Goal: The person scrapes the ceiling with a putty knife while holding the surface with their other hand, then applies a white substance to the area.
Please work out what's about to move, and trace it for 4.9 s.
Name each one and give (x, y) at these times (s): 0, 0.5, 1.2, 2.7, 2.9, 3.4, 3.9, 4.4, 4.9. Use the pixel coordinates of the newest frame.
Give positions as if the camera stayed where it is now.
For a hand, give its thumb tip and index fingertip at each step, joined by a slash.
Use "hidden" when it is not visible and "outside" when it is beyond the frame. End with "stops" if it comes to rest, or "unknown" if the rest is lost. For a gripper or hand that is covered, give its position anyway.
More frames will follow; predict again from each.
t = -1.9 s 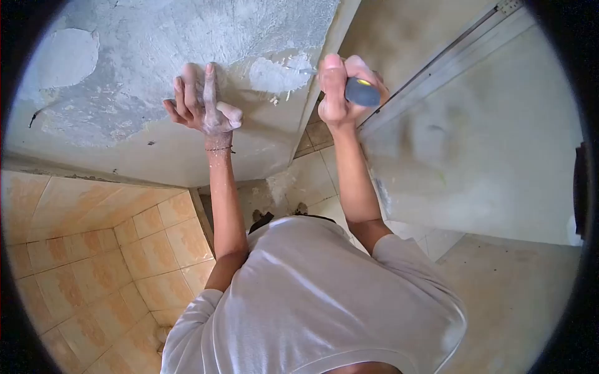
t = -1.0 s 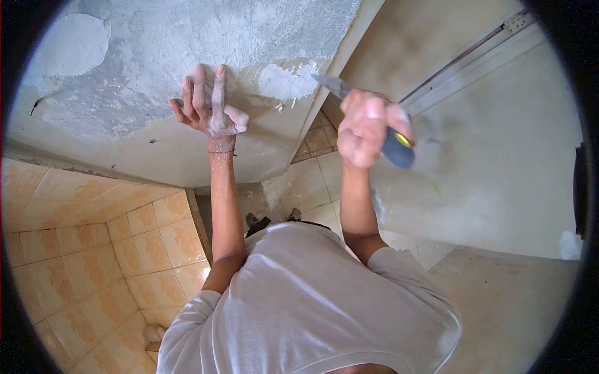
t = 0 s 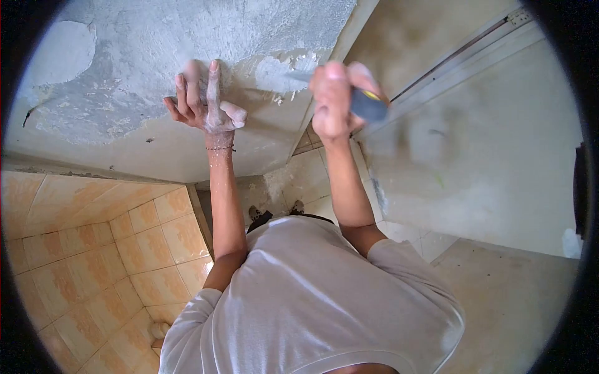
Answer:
putty knife with gray and yellow handle: (339, 91) (369, 113) (344, 113) (382, 113) (357, 101) (388, 98) (379, 90) (391, 112) (349, 85)
right hand: (329, 78)/(339, 92) (391, 113)/(387, 130) (337, 102)/(343, 117) (376, 100)/(385, 120) (366, 81)/(372, 104) (390, 70)/(386, 89) (395, 61)/(385, 80) (406, 84)/(390, 87) (362, 52)/(361, 75)

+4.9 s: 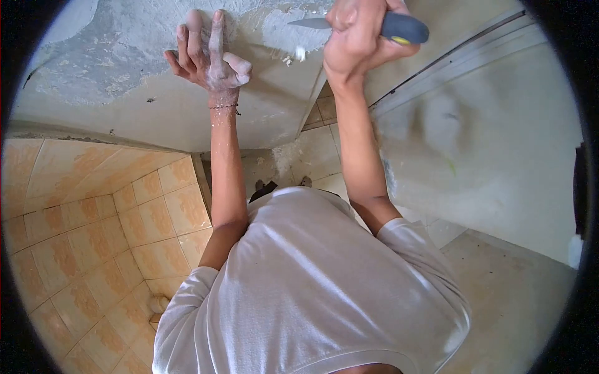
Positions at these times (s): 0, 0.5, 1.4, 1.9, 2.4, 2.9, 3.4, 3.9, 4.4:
putty knife with gray and yellow handle: (360, 24) (409, 45) (375, 22) (408, 42) (423, 35) (371, 12) (417, 42) (378, 20) (404, 37)
right hand: outside/(373, 16) (434, 14)/(425, 23) outside/(383, 24) (428, 23)/(415, 44) (433, 3)/(422, 29) outside/(376, 3) (436, 16)/(422, 39) outside/(392, 16) (417, 9)/(412, 30)

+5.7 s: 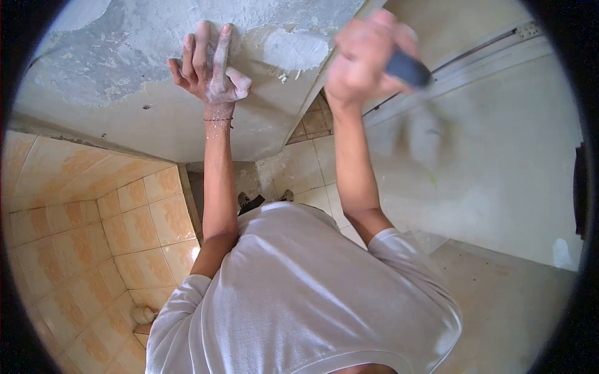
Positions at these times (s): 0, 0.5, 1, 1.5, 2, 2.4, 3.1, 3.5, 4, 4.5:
putty knife with gray and yellow handle: (370, 54) (407, 73) (374, 46) (399, 68) (397, 73) (377, 54) (395, 73) (379, 55) (391, 63) (399, 72)
right hand: (390, 33)/(380, 56) (431, 51)/(414, 77) (389, 18)/(381, 44) (401, 38)/(387, 60) (401, 45)/(393, 58) (399, 36)/(382, 54) (409, 42)/(394, 71) (396, 30)/(383, 56) (398, 34)/(392, 61) (402, 36)/(395, 65)

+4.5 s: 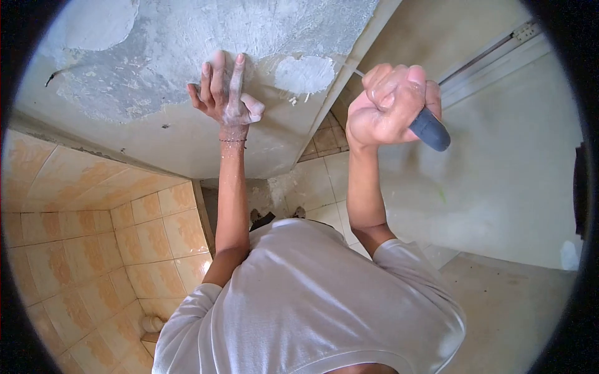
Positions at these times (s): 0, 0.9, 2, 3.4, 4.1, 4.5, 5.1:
putty knife with gray and yellow handle: (393, 99) (372, 79) (359, 89) (383, 99) (382, 91) (376, 83) (382, 80)
right hand: (394, 66)/(390, 92) (378, 47)/(378, 84) (374, 71)/(371, 94) (401, 76)/(387, 96) (413, 68)/(399, 92) (410, 64)/(395, 91) (413, 54)/(397, 76)

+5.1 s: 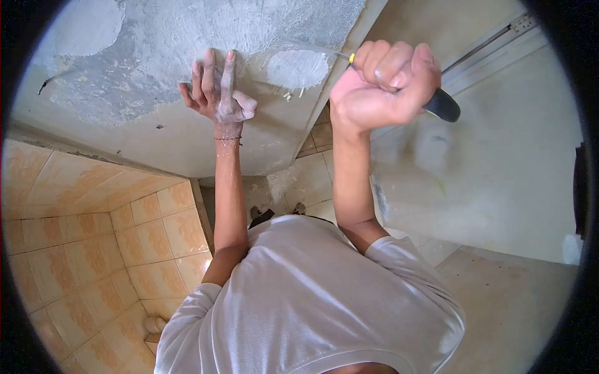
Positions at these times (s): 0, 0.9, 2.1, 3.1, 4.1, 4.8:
putty knife with gray and yellow handle: (374, 71) (375, 68) (351, 63) (351, 52) (357, 81) (347, 71)
right hand: (406, 42)/(390, 67) (418, 40)/(403, 69) (375, 30)/(366, 53) (350, 25)/(342, 49) (365, 35)/(366, 86) (364, 40)/(355, 80)

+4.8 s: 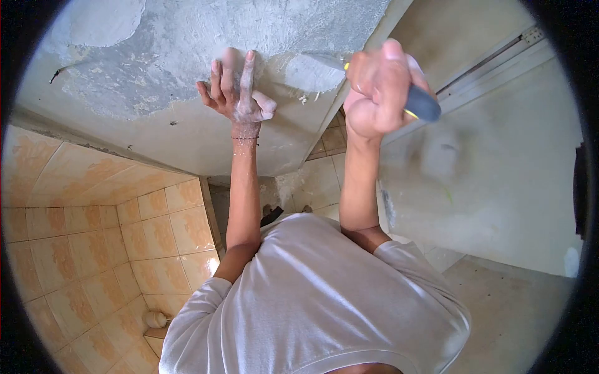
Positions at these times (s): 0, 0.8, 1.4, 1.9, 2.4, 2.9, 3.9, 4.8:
putty knife with gray and yellow handle: (373, 80) (380, 90) (375, 88) (391, 94) (378, 93) (372, 81) (374, 81) (378, 86)
right hand: (391, 52)/(379, 89) (407, 79)/(392, 99) (425, 81)/(405, 110) (435, 80)/(415, 108) (427, 76)/(407, 104) (427, 62)/(408, 96) (449, 81)/(424, 107) (437, 75)/(410, 101)

